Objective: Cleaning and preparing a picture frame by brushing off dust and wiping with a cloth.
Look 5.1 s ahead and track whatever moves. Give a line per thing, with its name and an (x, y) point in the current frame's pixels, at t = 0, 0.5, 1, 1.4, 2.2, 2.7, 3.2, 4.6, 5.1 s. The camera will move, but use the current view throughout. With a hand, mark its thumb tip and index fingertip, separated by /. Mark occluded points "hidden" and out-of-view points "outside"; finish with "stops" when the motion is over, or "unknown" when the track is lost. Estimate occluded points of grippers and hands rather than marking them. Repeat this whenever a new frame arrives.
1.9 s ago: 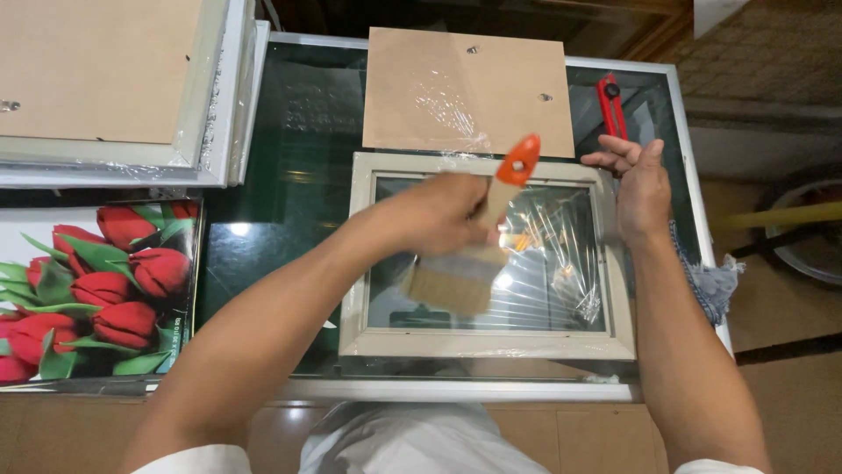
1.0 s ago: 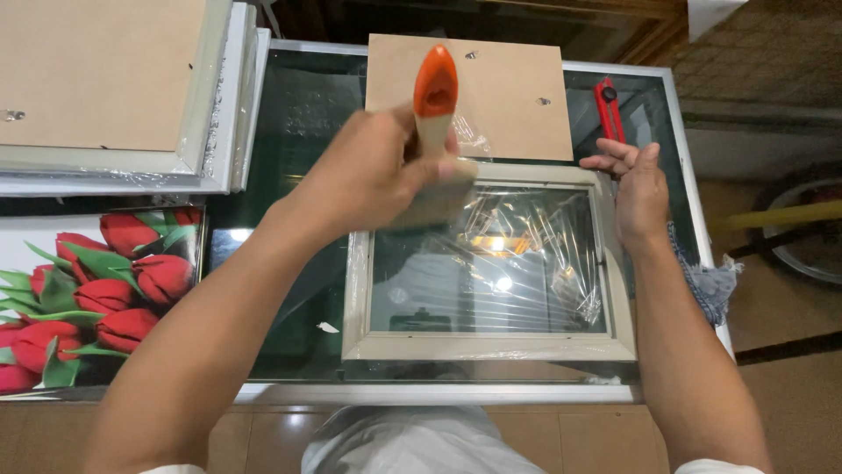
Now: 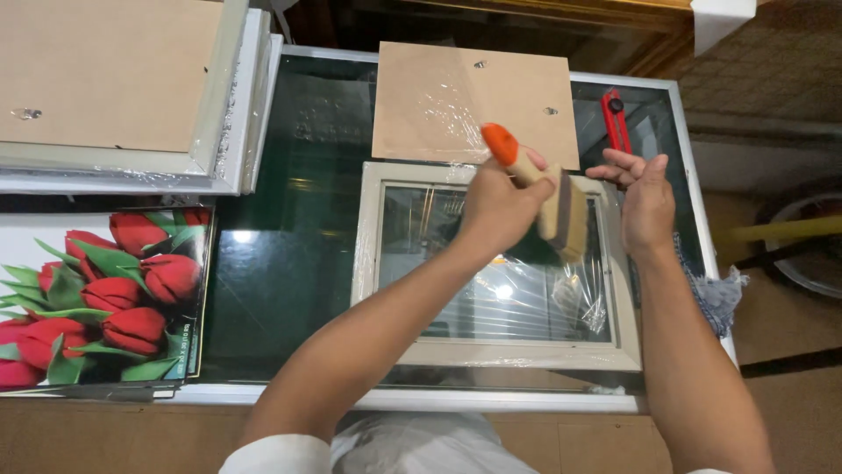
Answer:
paintbrush with orange-tipped handle: (542, 192) (440, 200) (538, 217) (477, 225) (535, 286) (391, 264) (407, 238) (411, 211) (615, 239)
left hand: (555, 187)/(546, 170) (444, 193)/(442, 176) (555, 217)/(554, 203) (490, 225)/(496, 222) (537, 294)/(548, 281) (390, 279)/(378, 248) (360, 148)/(362, 163) (376, 166)/(360, 166) (377, 159)/(361, 165)
right hand: (673, 158)/(604, 149) (672, 158)/(606, 149) (672, 159)/(604, 148) (676, 159)/(608, 148) (676, 159)/(607, 150) (514, 270)/(513, 199) (409, 274)/(426, 261) (363, 225)/(381, 172) (580, 246)/(600, 210)

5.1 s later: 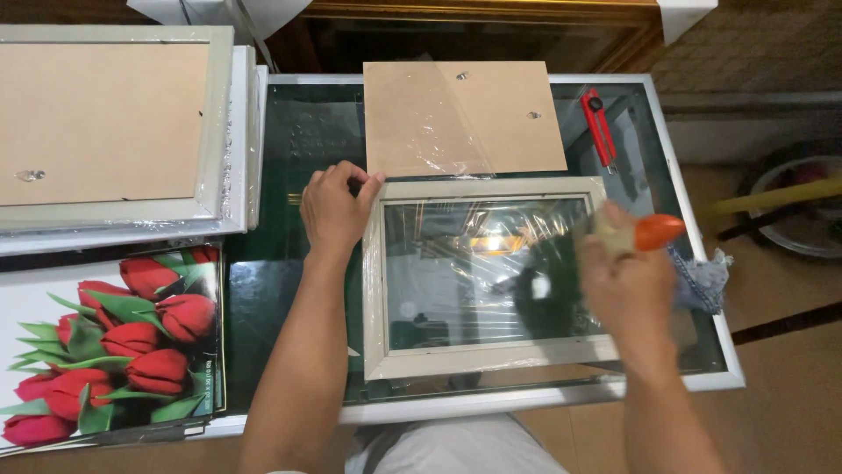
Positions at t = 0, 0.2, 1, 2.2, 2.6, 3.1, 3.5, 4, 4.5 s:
paintbrush with orange-tipped handle: (616, 240) (436, 283) (464, 328) (562, 259) (525, 238) (618, 233) (464, 219) (638, 212) (421, 266)
right hand: (584, 248)/(599, 213) (411, 288)/(407, 242) (455, 329)/(456, 274) (535, 260)/(541, 220) (502, 244)/(507, 210) (594, 229)/(605, 193) (450, 229)/(451, 193) (620, 215)/(623, 180) (417, 278)/(402, 252)

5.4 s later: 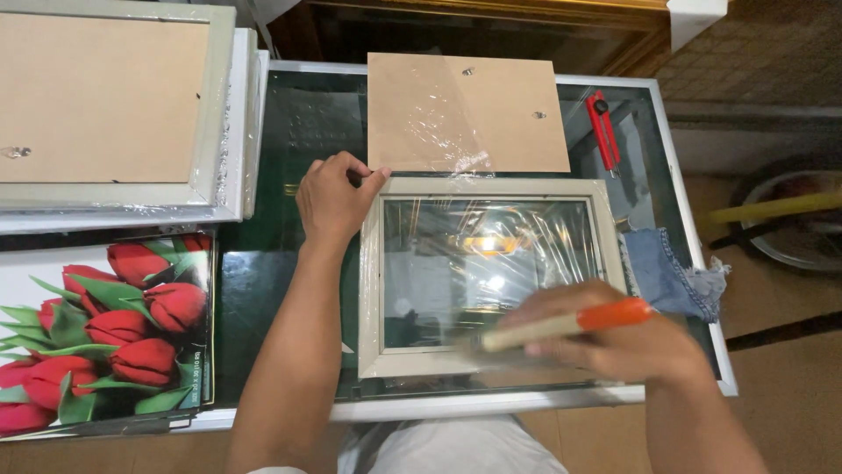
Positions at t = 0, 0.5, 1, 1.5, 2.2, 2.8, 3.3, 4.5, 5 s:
paintbrush with orange-tipped handle: (542, 332) (603, 345) (614, 310) (498, 318) (541, 277) (748, 165) (648, 145) stops
frayed blue denim cloth: (668, 274) (668, 274) (668, 274) (668, 274) (668, 274) (668, 274) (668, 274) (620, 259) (537, 228)
left hand: (382, 174)/(362, 183) (381, 174)/(361, 185) (380, 175)/(361, 186) (382, 174)/(363, 185) (369, 165)/(358, 182) (370, 170)/(359, 179) (371, 171)/(359, 184) (489, 247)/(486, 236) (509, 250)/(508, 246)
right hand: (533, 353)/(506, 340) (586, 375)/(557, 362) (606, 325)/(583, 313) (493, 319)/(490, 285) (540, 278)/(531, 253) (748, 149)/(769, 168) (655, 102)/(670, 122) (597, 273)/(599, 257) (546, 245)/(550, 198)

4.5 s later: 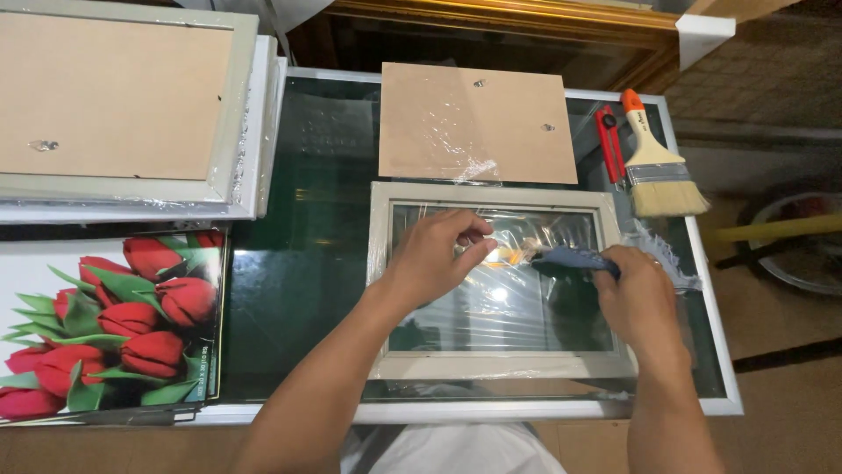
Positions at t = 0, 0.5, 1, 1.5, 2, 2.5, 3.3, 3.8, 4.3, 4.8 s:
frayed blue denim cloth: (618, 261) (533, 222) (526, 259) (536, 297) (520, 276) (530, 288) (537, 293) (543, 260) (561, 226) (406, 215)
left hand: (489, 248)/(487, 237) (509, 249)/(508, 245) (511, 261)/(490, 190) (547, 306)/(553, 233) (538, 267)/(520, 220) (506, 338)/(505, 300) (534, 317)/(539, 243) (508, 258)/(498, 225) (367, 187)/(360, 175) (374, 190)/(368, 175)
right hand: (597, 277)/(599, 262) (546, 246)/(551, 200) (541, 275)/(544, 262) (546, 265)/(545, 231) (516, 302)/(510, 261) (565, 287)/(554, 255) (540, 293)/(538, 273) (544, 277)/(537, 259) (580, 235)/(570, 217) (418, 230)/(410, 222)

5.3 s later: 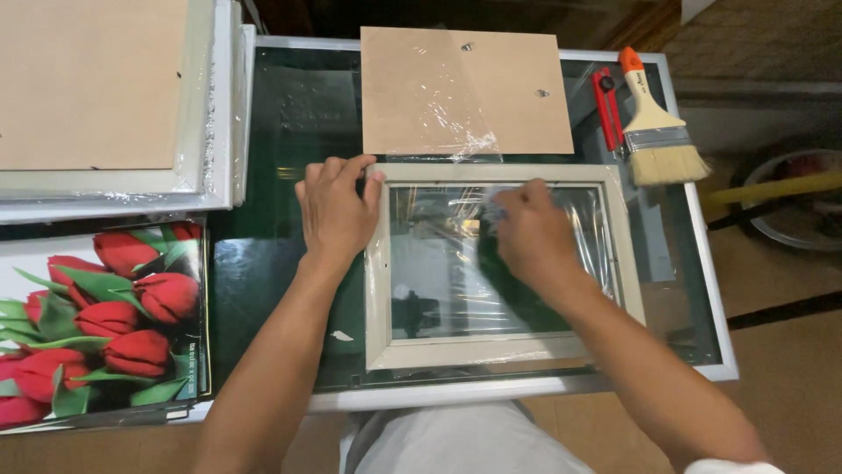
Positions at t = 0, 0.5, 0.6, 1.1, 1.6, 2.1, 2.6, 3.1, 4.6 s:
frayed blue denim cloth: (495, 205) (411, 298) (451, 315) (451, 300) (587, 272) (525, 257) (402, 244) (518, 214) (564, 205)
right hand: (506, 225)/(499, 206) (429, 313)/(412, 309) (477, 344)/(444, 325) (458, 318)/(442, 309) (602, 293)/(588, 273) (537, 278)/(523, 256) (410, 263)/(400, 248) (512, 239)/(509, 221) (584, 223)/(559, 197)

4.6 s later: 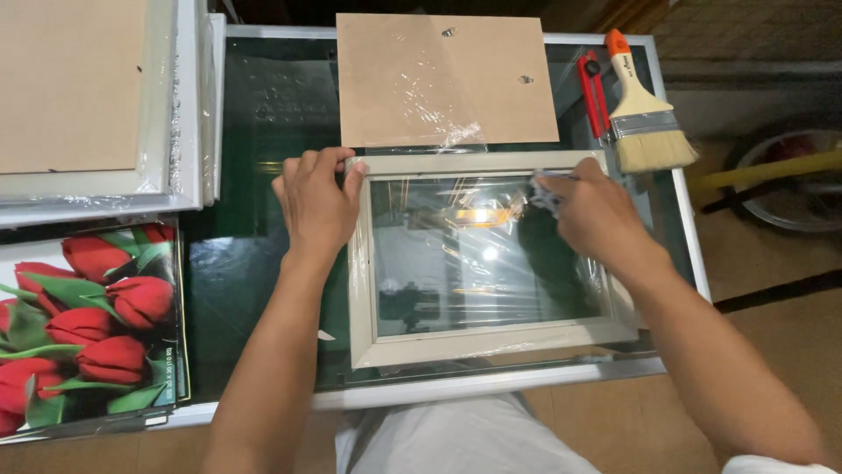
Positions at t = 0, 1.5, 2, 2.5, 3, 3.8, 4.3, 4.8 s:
frayed blue denim cloth: (547, 192) (517, 260) (558, 233) (388, 240) (461, 217) (579, 271) (486, 234) (378, 222)
right hand: (567, 211)/(543, 185) (523, 280)/(519, 257) (564, 256)/(558, 232) (406, 262)/(391, 237) (475, 238)/(468, 209) (587, 295)/(577, 268) (498, 257)/(485, 234) (395, 253)/(380, 229)

